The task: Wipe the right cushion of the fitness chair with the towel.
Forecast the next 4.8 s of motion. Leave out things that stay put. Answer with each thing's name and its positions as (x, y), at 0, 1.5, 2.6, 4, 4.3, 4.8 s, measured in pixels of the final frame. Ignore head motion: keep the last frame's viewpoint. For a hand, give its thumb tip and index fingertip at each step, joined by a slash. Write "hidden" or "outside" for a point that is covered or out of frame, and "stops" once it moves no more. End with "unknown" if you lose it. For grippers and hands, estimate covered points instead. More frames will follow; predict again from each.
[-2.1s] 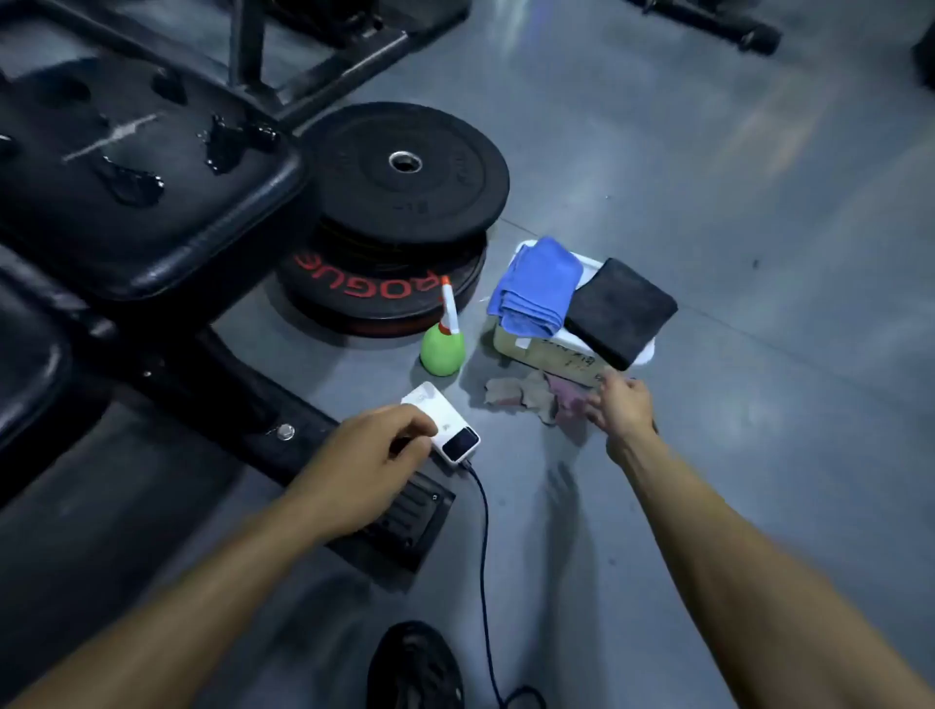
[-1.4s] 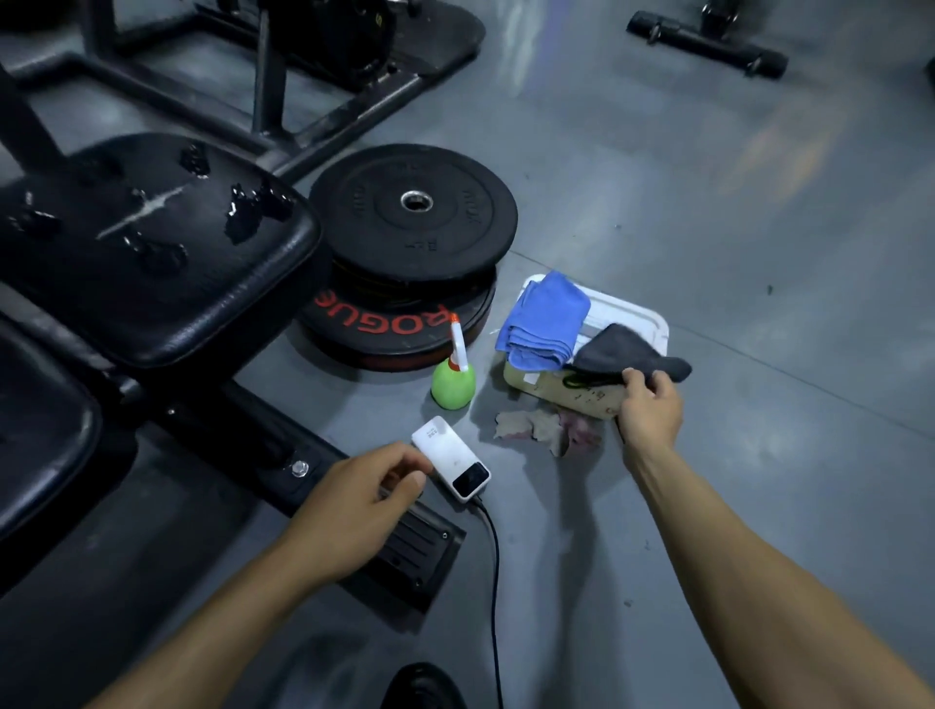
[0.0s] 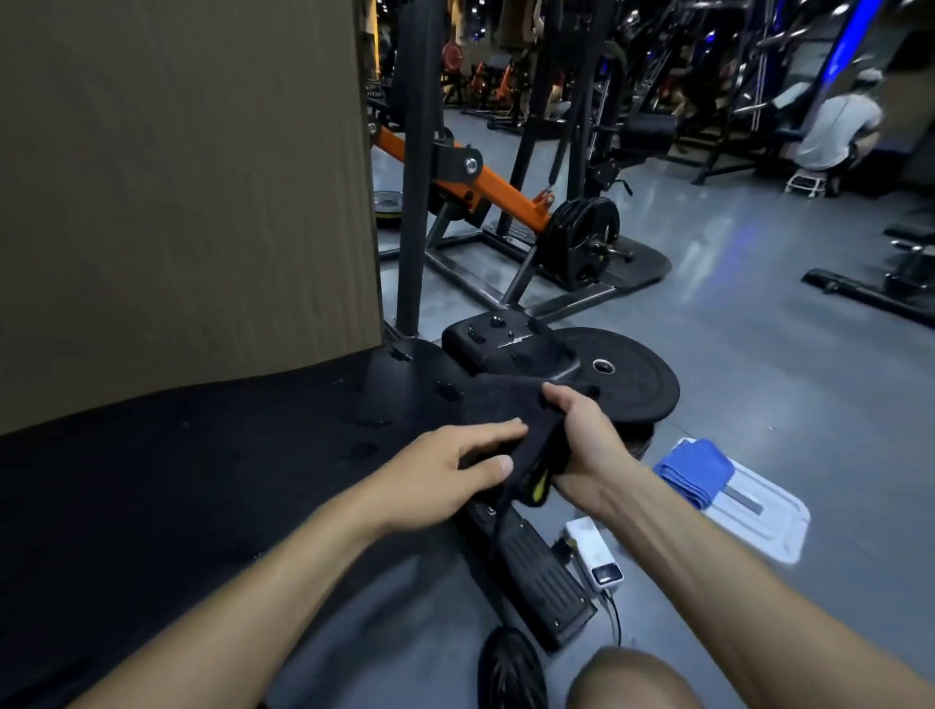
dark gray towel: (519, 424) (554, 357) (528, 361) (482, 349) (476, 350) (514, 333)
left hand: (510, 468)/(527, 423) (453, 386)/(469, 376) (415, 371)/(423, 358) (408, 353)/(421, 355) stops
right hand: (537, 390)/(509, 401) (549, 329)/(551, 324) (496, 333)/(506, 313) (474, 366)/(453, 340) (460, 345)/(442, 331) (505, 295)/(512, 317)

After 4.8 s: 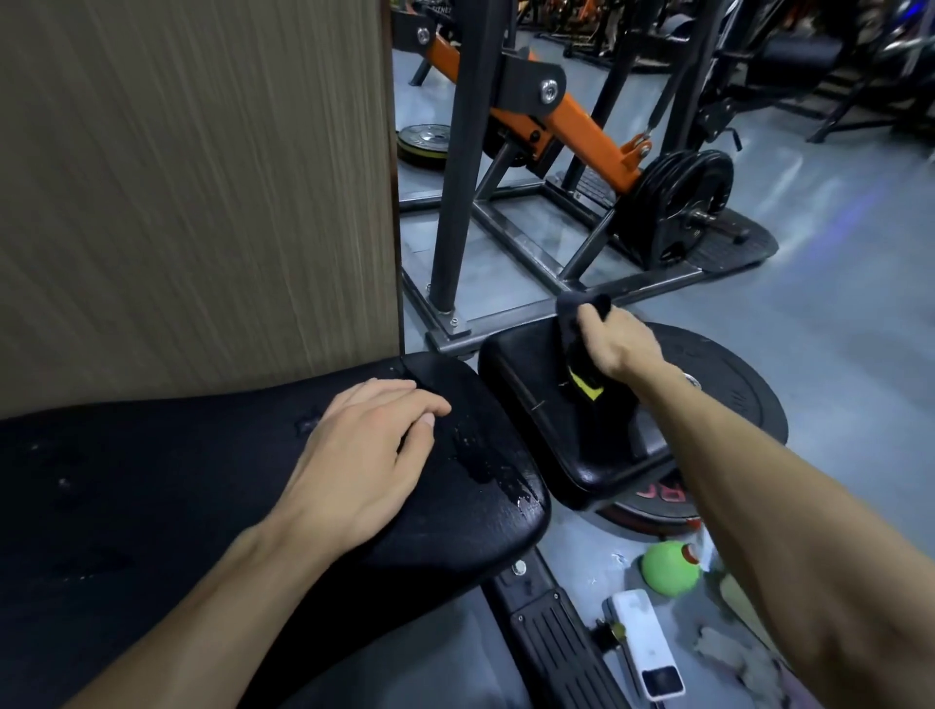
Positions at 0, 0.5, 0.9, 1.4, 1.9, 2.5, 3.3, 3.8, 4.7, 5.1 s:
dark gray towel: (587, 358) (631, 457) (602, 441) (529, 489) (428, 535) (438, 541) (478, 533) (489, 483) (435, 384) (267, 461)
left hand: (424, 416)/(449, 413) (405, 487)/(436, 472) (281, 560)/(325, 534) (199, 654)/(252, 622) (146, 643)/(215, 609) (21, 699)/(105, 648) outside outside/(101, 665) (108, 508)/(157, 470) (94, 495)/(148, 463)
right hand: (584, 303)/(588, 333) (622, 502)/(592, 424) (575, 470)/(555, 399) (488, 540)/(466, 458) (382, 591)/(373, 483) (428, 614)/(389, 500) (430, 571)/(425, 476) (454, 500)/(454, 431) (404, 389)/(410, 345) (260, 519)/(215, 458)

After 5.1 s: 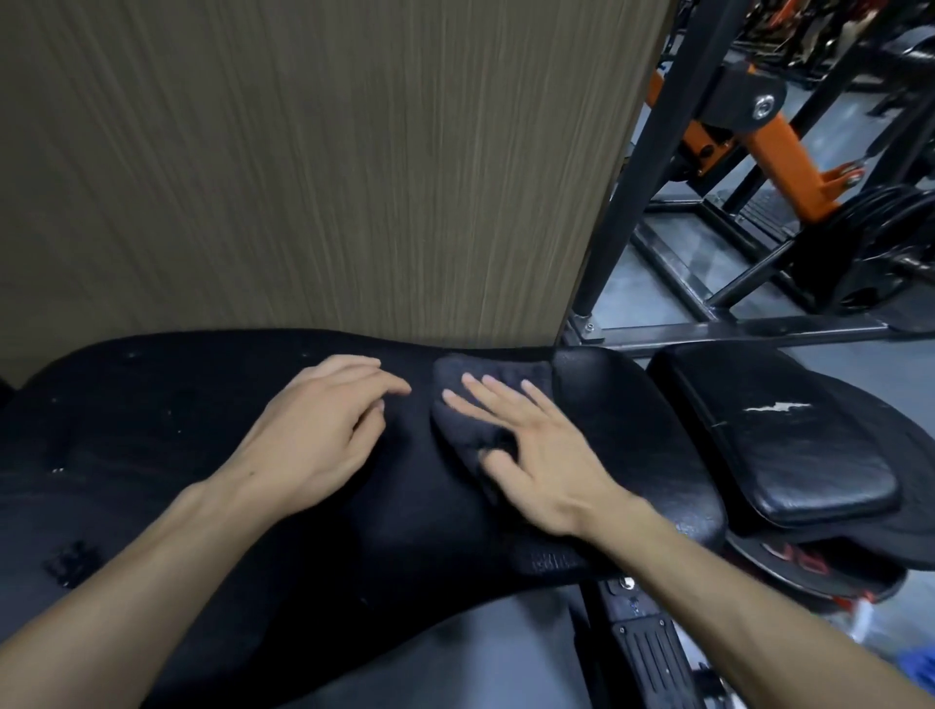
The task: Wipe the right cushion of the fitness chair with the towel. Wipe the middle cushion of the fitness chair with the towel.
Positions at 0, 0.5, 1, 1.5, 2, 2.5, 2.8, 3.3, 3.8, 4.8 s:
dark gray towel: (491, 409) (449, 452) (450, 422) (681, 503) (579, 522) (496, 370) (457, 360) (487, 457) (465, 576) (200, 667)
left hand: (373, 401)/(403, 387) (336, 414)/(370, 392) (293, 442)/(334, 421) (331, 511)/(372, 487) (259, 633)/(312, 592) (156, 578)/(216, 530) (151, 568)/(207, 527) outside/(152, 683) outside outside
right hand: (484, 455)/(447, 397) (444, 518)/(401, 447) (428, 474)/(402, 406) (645, 556)/(626, 469) (553, 567)/(528, 472) (453, 366)/(442, 334) (423, 333)/(422, 341) (461, 495)/(442, 430) (401, 653)/(425, 522) outside/(140, 654)

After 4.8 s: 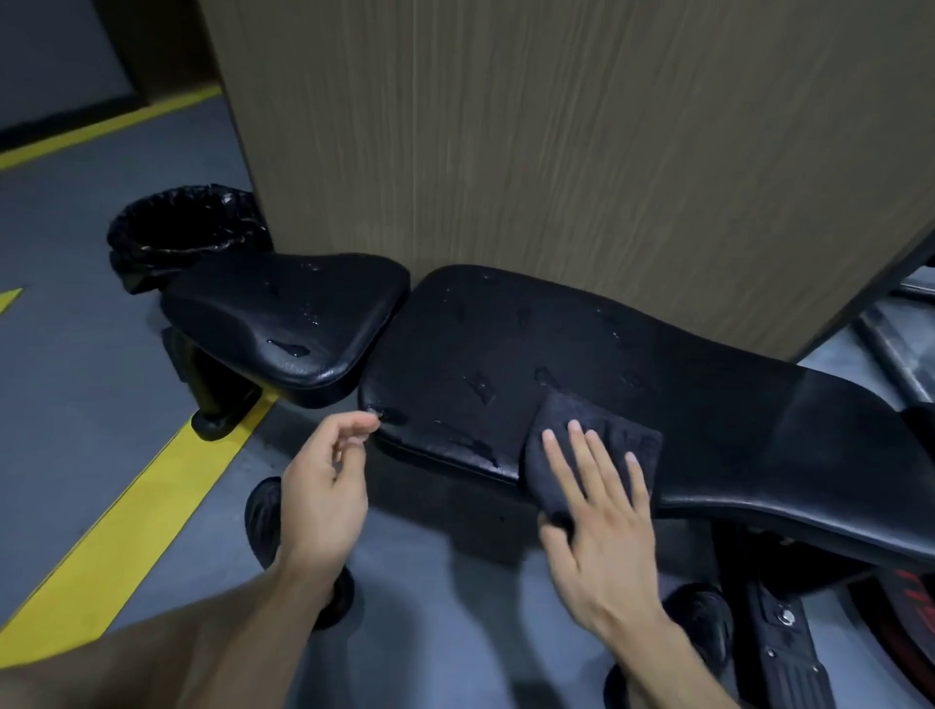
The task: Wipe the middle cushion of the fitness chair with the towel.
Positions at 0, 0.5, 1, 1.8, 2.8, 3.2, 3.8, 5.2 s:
dark gray towel: (590, 453) (418, 416) (404, 406) (416, 383) (617, 386) (646, 407) (677, 333) (583, 310)
left hand: (354, 437)/(377, 422) (284, 423)/(300, 399) (269, 391)/(292, 372) (312, 368)/(341, 355) (431, 384)/(460, 379) (475, 384)/(504, 385) (510, 379)/(533, 378) (487, 359)/(512, 363)
right hand: (550, 519)/(552, 434) (400, 495)/(380, 414) (388, 467)/(366, 406) (408, 423)/(379, 376) (611, 409)/(590, 365) (652, 443)/(623, 387) (645, 330)/(647, 305) (581, 318)/(561, 290)

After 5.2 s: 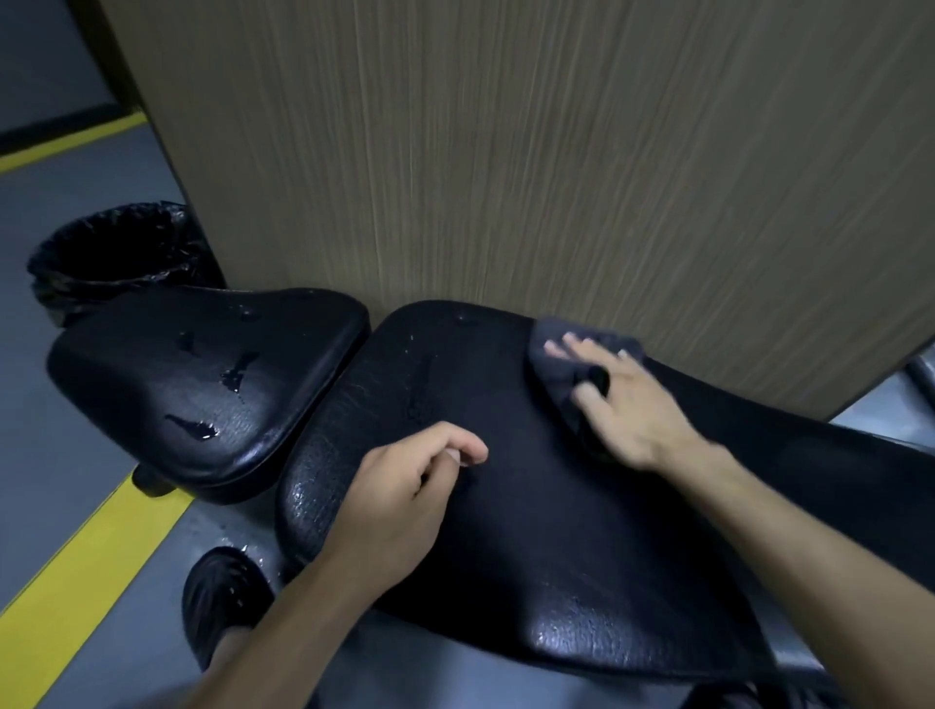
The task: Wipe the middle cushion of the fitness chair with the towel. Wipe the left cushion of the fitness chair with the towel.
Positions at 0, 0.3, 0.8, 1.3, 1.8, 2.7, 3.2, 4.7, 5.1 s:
dark gray towel: (581, 368) (483, 404) (451, 378) (386, 375) (363, 371) (421, 480) (387, 444) (121, 395) (57, 341)
left hand: (447, 452)/(482, 460) (342, 408)/(371, 393) (327, 407)/(360, 388) (312, 403)/(326, 365) (300, 391)/(304, 364) outside/(48, 496) outside outside outside
right hand: (578, 382)/(554, 340) (477, 473)/(439, 401) (447, 441)/(411, 377) (395, 441)/(345, 386) (384, 430)/(326, 400) (408, 546)/(370, 483) (439, 347)/(388, 393) (102, 488)/(76, 413) (13, 421)/outside

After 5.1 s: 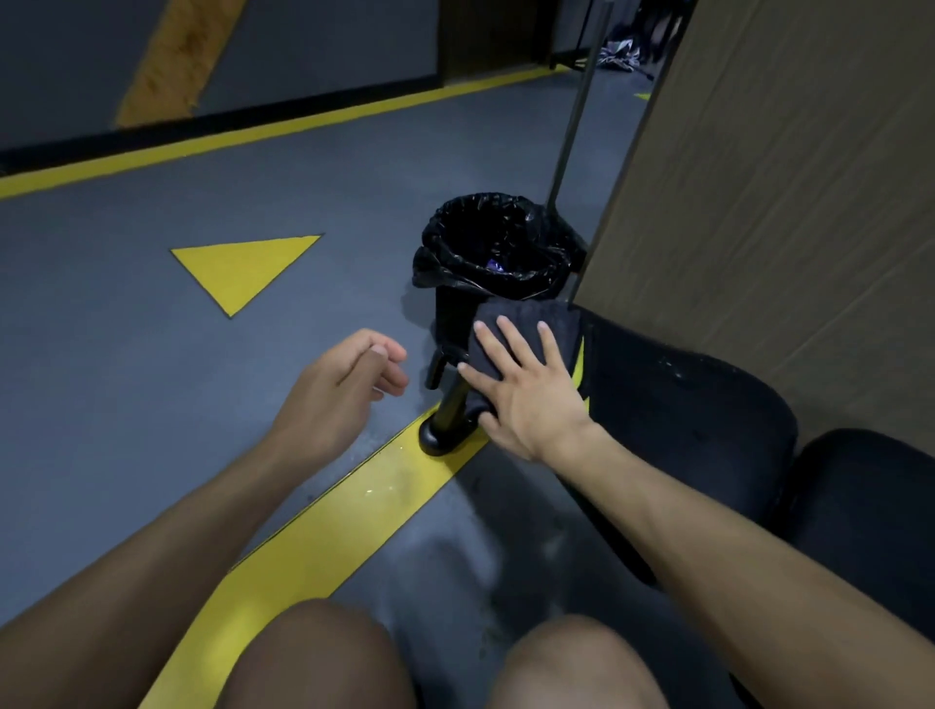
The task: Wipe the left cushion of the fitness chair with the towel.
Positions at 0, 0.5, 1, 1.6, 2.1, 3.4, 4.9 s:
dark gray towel: (526, 351) (595, 432) (543, 308) (571, 333) (617, 360) (768, 374) (798, 443)
left hand: (376, 352)/(405, 365) (453, 326)/(473, 347) (419, 310)/(442, 327) (462, 278)/(484, 299) (527, 301)/(550, 323) (593, 329)/(616, 353) (602, 332)/(628, 361)
right hand: (478, 409)/(466, 357) (564, 524)/(533, 439) (501, 333)/(486, 314) (561, 380)/(524, 334) (609, 420)/(571, 364) (748, 409)/(740, 365) (779, 503)/(772, 438)

